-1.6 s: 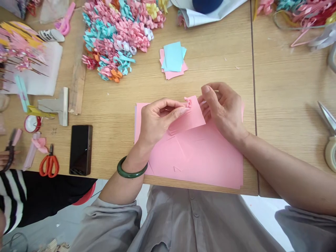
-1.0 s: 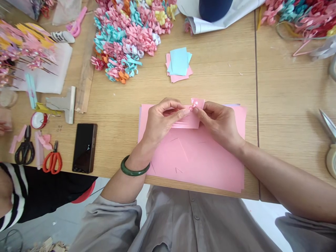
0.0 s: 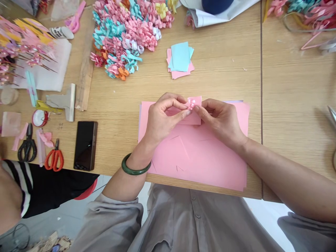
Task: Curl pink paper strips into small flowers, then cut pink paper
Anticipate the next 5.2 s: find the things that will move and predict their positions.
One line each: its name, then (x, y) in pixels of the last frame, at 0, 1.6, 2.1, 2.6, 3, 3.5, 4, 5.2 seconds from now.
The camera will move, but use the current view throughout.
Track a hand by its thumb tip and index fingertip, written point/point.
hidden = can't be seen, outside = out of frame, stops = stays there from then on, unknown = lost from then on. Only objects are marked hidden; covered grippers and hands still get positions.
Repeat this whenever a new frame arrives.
small fringed pink paper with curled strips: (189, 114) (185, 116) (186, 121) (191, 114) (196, 114) (204, 128) (199, 127) (201, 126)
left hand: (193, 111)/(189, 111) (196, 117)/(187, 110) (201, 127)/(200, 108) (186, 109)/(190, 104) (188, 112)/(187, 112) (196, 125)/(197, 127) (196, 121)/(198, 122) (196, 114)/(200, 115)
right hand: (191, 106)/(197, 117) (195, 114)/(194, 121) (191, 115)/(200, 127) (205, 94)/(207, 115) (207, 91)/(214, 112) (217, 111)/(228, 122) (205, 119)/(204, 123) (208, 117)/(208, 120)

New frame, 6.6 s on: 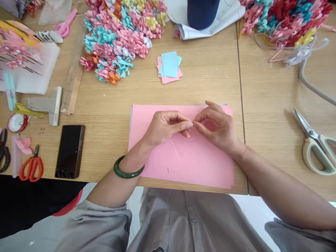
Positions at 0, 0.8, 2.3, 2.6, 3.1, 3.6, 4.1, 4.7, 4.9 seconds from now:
left hand: (194, 125)/(191, 125) (189, 122)/(190, 123) (189, 123)/(189, 126) (190, 118)/(195, 121) (193, 121)/(194, 121) (191, 116)/(194, 120) (189, 122)/(191, 124) (187, 117)/(191, 117) (188, 113)/(193, 114)

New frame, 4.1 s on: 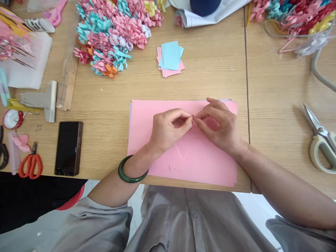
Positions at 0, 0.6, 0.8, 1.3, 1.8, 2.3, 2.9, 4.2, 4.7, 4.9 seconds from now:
left hand: (192, 119)/(194, 120) (190, 113)/(195, 113) (191, 109)/(196, 110) (195, 118)/(197, 118) (192, 116)/(193, 118) (195, 117)/(197, 116) (192, 115)/(195, 117) (191, 121)/(187, 119) (197, 125)/(195, 114) (196, 119)/(198, 121)
right hand: (195, 119)/(197, 123) (197, 117)/(197, 122) (198, 116)/(198, 120) (195, 117)/(196, 122) (194, 118)/(195, 120) (197, 116)/(197, 120) (195, 117)/(195, 119) (195, 124)/(188, 126) (193, 121)/(193, 124) (198, 118)/(196, 123)

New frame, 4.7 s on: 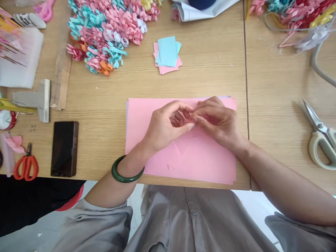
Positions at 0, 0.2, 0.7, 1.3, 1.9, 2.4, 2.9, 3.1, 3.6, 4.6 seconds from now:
left hand: (196, 123)/(194, 112) (194, 117)/(197, 119) (198, 117)/(193, 124) (193, 117)/(191, 115) (194, 119)/(193, 114) (190, 116)/(194, 116) (193, 115)/(191, 118) (193, 115)/(191, 117) (192, 119)/(189, 117) (198, 115)/(193, 125)

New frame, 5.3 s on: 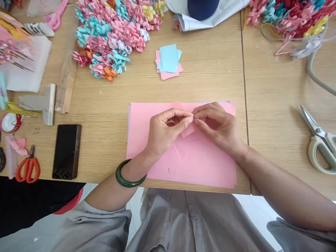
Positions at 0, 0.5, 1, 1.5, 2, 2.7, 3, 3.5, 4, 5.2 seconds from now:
small fringed pink paper with curled strips: (186, 124) (188, 118) (190, 118) (190, 116) (191, 112) (189, 112) (188, 110) (189, 110) (188, 107) (187, 105)

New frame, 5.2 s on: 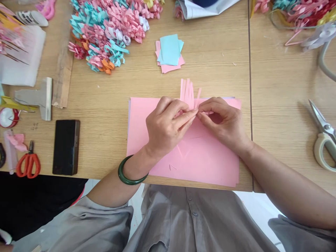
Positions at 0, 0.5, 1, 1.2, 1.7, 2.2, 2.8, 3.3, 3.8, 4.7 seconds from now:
small fringed pink paper with curled strips: (189, 99) (189, 103) (187, 116) (193, 118) (193, 123) (196, 125) (198, 128) (200, 124) (198, 117) (200, 118)
left hand: (194, 113)/(199, 114) (194, 113)/(193, 112) (195, 115)/(201, 110) (200, 117)/(202, 109) (190, 110)/(194, 109) (196, 120)/(192, 122) (199, 122)/(197, 124) (186, 120)/(186, 120) (187, 114)/(189, 116) (192, 113)/(192, 114)
right hand: (197, 113)/(196, 118) (200, 115)/(196, 118) (199, 122)/(190, 124) (201, 116)/(198, 124) (210, 113)/(209, 124) (207, 113)/(209, 123) (209, 113)/(214, 123) (216, 110)/(226, 118) (205, 111)/(201, 102) (201, 113)/(202, 117)

